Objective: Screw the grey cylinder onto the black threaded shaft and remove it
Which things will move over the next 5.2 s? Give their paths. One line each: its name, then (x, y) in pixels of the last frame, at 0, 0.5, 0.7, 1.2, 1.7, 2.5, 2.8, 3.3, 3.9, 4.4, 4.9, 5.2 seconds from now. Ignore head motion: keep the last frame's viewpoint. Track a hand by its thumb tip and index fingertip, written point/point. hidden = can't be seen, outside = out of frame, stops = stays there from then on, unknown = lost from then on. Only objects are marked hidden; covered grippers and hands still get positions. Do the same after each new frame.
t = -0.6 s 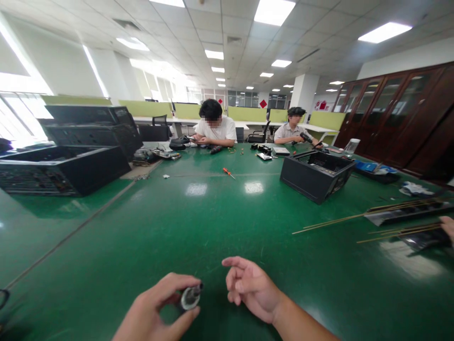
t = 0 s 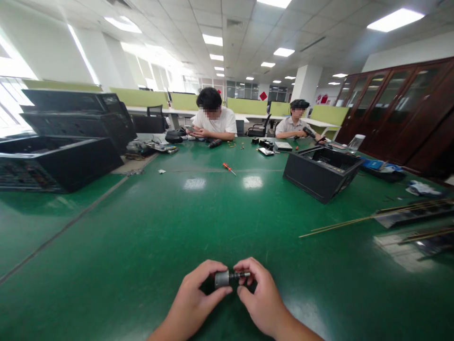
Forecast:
right hand: (243, 291)/(234, 272) (235, 288)/(232, 281) (235, 286)/(232, 282) (236, 285)/(234, 283) (237, 285)/(234, 283) (238, 283)/(236, 282) (239, 282)/(236, 281) (239, 282)/(237, 281) (239, 278)/(238, 278) (239, 277)/(239, 277) stops

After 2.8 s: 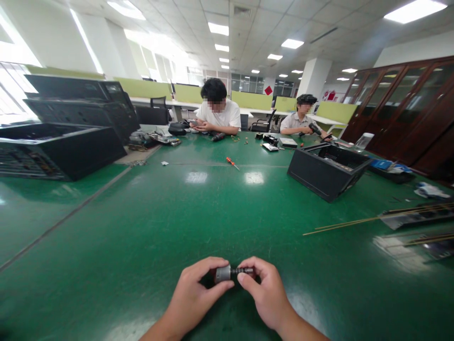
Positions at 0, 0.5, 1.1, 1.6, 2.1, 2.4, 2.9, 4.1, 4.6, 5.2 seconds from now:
grey cylinder with black threaded shaft: (227, 273) (226, 273) (225, 270) (224, 270) (223, 270) (224, 270) (222, 269) (220, 267) (219, 267) (216, 261)
small metal ring: hidden hidden (240, 268) (241, 267) (242, 267) (242, 266) (243, 264) (246, 263) (247, 263) (249, 258)
left hand: (230, 283)/(228, 267) (229, 281)/(227, 267) (228, 278)/(226, 263) (227, 277)/(225, 262) (226, 277)/(225, 262) (226, 276)/(224, 262) (225, 275)/(224, 261) (223, 274)/(221, 261) (222, 273)/(220, 261) (220, 268)/(215, 256)
right hand: (240, 277)/(237, 275) (240, 276)/(238, 275) (241, 272)/(239, 272) (241, 272)/(240, 271) (241, 270)/(240, 270) (241, 268)/(240, 270) (242, 267)/(241, 268) (245, 266)/(244, 268) (245, 265)/(244, 268) (251, 256)/(248, 265)

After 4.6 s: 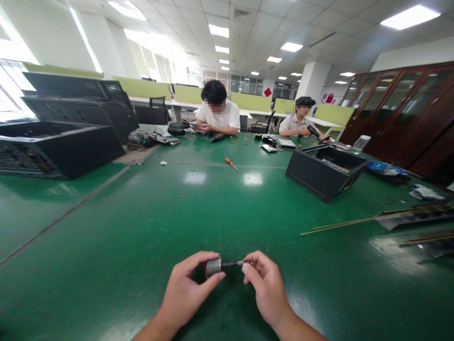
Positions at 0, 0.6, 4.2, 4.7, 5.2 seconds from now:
right hand: (243, 264)/(242, 267) (249, 255)/(247, 264) (228, 323)/(215, 312) (241, 280)/(240, 251) (246, 280)/(242, 246)

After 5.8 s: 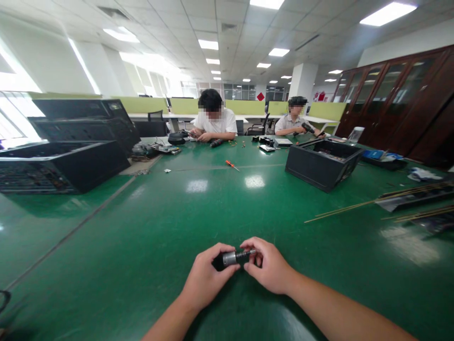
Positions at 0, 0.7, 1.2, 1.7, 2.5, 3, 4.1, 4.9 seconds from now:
right hand: (248, 269)/(240, 252) (243, 267)/(240, 261) (242, 265)/(241, 261) (243, 264)/(241, 262) (243, 264)/(242, 262) (243, 263)/(242, 263) (245, 263)/(244, 263) (245, 260)/(245, 261)

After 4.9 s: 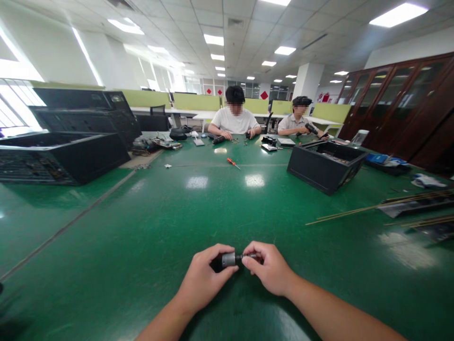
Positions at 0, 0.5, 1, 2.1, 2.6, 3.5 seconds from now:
right hand: (243, 261)/(243, 262) (244, 258)/(244, 263) (244, 257)/(245, 263) (246, 253)/(246, 259) (246, 251)/(248, 260) (248, 246)/(250, 260)

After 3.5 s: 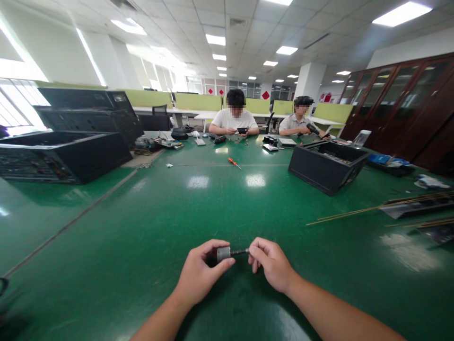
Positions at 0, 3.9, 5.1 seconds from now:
right hand: (248, 245)/(251, 259) (268, 221)/(261, 236) (259, 243)/(255, 229)

